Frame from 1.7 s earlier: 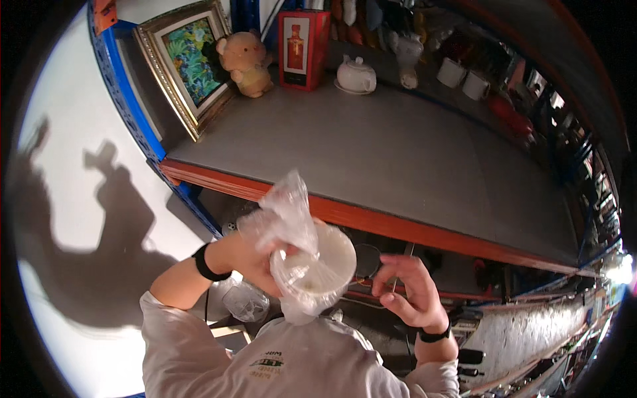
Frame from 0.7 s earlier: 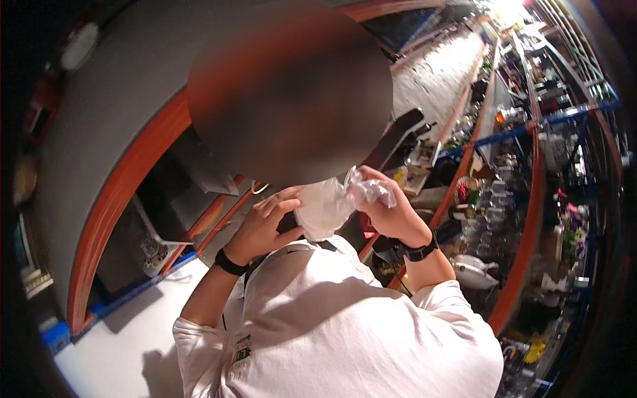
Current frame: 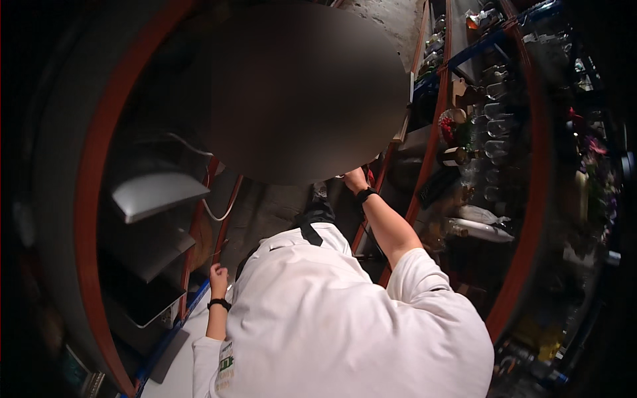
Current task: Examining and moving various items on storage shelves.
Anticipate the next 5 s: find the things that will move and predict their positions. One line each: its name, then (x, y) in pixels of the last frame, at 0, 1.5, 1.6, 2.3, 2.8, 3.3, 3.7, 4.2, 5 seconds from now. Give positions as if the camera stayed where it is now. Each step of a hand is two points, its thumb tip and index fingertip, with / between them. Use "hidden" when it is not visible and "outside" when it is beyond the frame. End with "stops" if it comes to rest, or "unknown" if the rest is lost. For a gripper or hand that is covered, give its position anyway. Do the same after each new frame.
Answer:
white cup wrapped in clear plastic bag: hidden (394, 128) (392, 128) (376, 144) stops
white ceramic teapot: hidden hidden hidden hidden hidden hidden hidden (26, 222) (33, 253)
white ceramic saucer: (31, 230) (31, 230) (31, 230) (31, 230) (31, 230) (31, 230) (31, 230) (33, 224) (42, 254)
left hand: (226, 269)/(220, 264) (251, 258)/(247, 256) (251, 260)/(247, 258) (247, 234)/(243, 232) (112, 279)/(101, 266) (33, 256)/(39, 260) (36, 228)/(38, 224) (37, 225)/(39, 220) (52, 264)/(52, 262)
right hand: (344, 167)/(343, 168) (399, 133)/(401, 133) (397, 135)/(400, 136) (331, 150)/(329, 151) (110, 109)/(107, 110) (71, 138)/(69, 127) (77, 141)/(72, 133) (75, 151)/(70, 142) (63, 197)/(52, 187)

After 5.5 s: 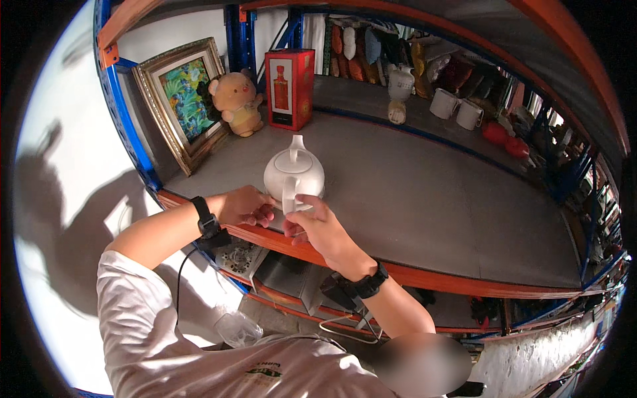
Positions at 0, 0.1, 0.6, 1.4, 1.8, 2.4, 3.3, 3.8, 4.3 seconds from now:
white ceramic teapot: (294, 175) (289, 179) (298, 185) (434, 276) (511, 347) (485, 380) (474, 352) (470, 345) (454, 319)
white ceramic saucer: (297, 203) (297, 204) (303, 208) (301, 246) (414, 330) (437, 339) hidden hidden hidden
left hand: (272, 202)/(273, 211) (265, 206)/(270, 214) (264, 210)/(274, 215) (277, 217)/(277, 225) (370, 316)/(362, 316) (423, 337)/(421, 341) (427, 319)/(425, 324) (424, 315)/(427, 321) (357, 363)/(354, 366)
right hand: (293, 213)/(294, 202) (282, 218)/(278, 214) (281, 202)/(270, 216) (397, 301)/(379, 330) outside outside (460, 375)/(458, 378) (462, 368)/(459, 366) (447, 335)/(444, 336)

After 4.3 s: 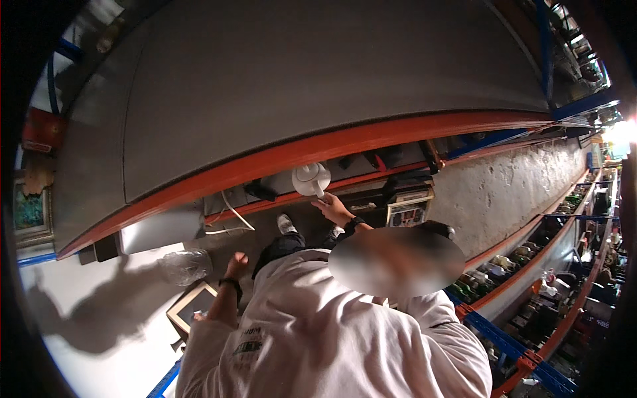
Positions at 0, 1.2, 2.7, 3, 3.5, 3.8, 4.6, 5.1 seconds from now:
red liquor gift box: (42, 130) (42, 130) (42, 130) (42, 130) (42, 130) (42, 130) (45, 126) (32, 159)
left hand: (247, 259)/(245, 263) (238, 279)/(238, 279) (228, 271)/(231, 275) (205, 266)/(212, 265) unknown
right hand: (313, 202)/(315, 202) (313, 187)/(317, 181) (333, 246)/(336, 252) (321, 250)/(321, 254) (148, 236)/(150, 229) (113, 169)/(112, 153) (127, 165)/(129, 149) (133, 164)/(129, 149)

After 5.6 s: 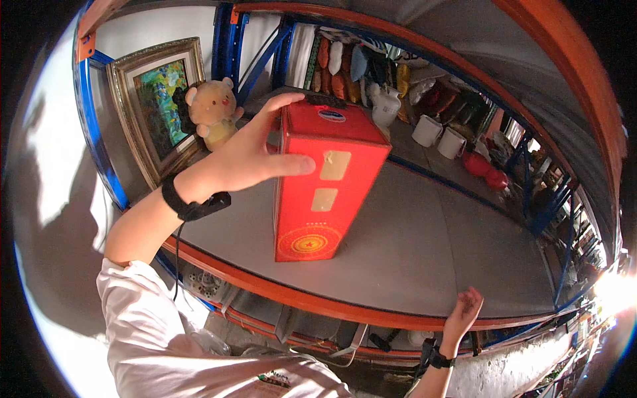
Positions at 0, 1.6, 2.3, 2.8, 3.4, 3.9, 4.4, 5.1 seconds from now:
red liquor gift box: (323, 179) (390, 272) outside outside outside outside outside outside
left hand: (310, 165)/(304, 97) (378, 319)/(391, 196) outside outside outside outside outside (333, 363)/(331, 359)
right hand: (463, 296)/(470, 290) (441, 383)/(455, 377) outside outside outside outside outside outside

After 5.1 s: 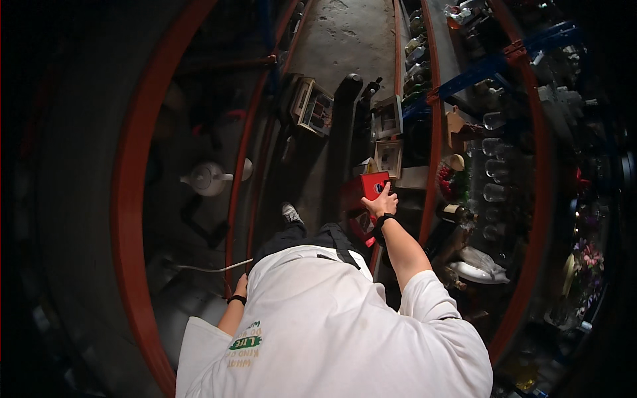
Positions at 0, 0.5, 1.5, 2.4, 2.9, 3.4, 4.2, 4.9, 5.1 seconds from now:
red liquor gift box: (368, 189) (362, 174) (352, 158) (348, 166) stops
left hand: (252, 278)/(250, 275) (246, 294)/(245, 292) (252, 303)/(253, 308) (257, 242)/(257, 242) (247, 246)/(247, 245) (285, 299)/(290, 301) (256, 350)/(257, 345) outside outside
right hand: (365, 201)/(391, 181) (354, 186)/(376, 170) (345, 164)/(365, 156) (360, 189)/(363, 192) (345, 185)/(346, 187) (339, 187)/(341, 189) (178, 357)/(174, 337) (128, 363)/(112, 352) (131, 367)/(113, 358)

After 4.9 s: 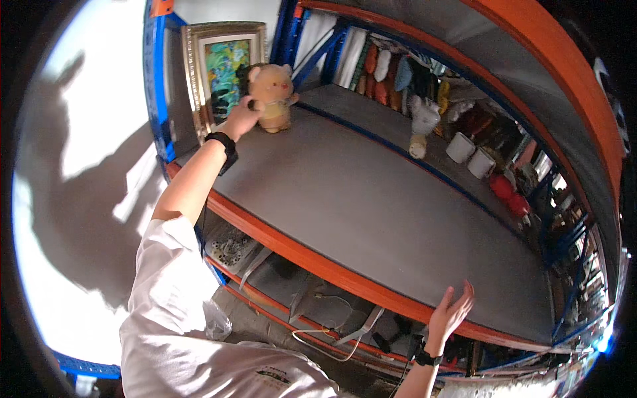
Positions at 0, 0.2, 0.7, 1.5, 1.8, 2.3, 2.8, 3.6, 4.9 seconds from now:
peach plush teddy bear: (272, 97) (273, 96) (272, 95) (293, 195) (313, 241) (336, 308) (426, 396) outside outside
left hand: (265, 110)/(252, 99) (268, 111)/(259, 100) (261, 108)/(255, 106) (254, 147)/(252, 142) (233, 194)/(232, 184) (236, 208)/(252, 188) (379, 318)/(388, 302) (332, 365)/(338, 359) (320, 368)/(321, 365)
right hand: (454, 290)/(468, 284) (452, 290)/(468, 284) (450, 289)/(467, 284) (450, 291)/(464, 284) (369, 314)/(382, 288) (366, 337)/(351, 331) outside/(416, 392) outside outside

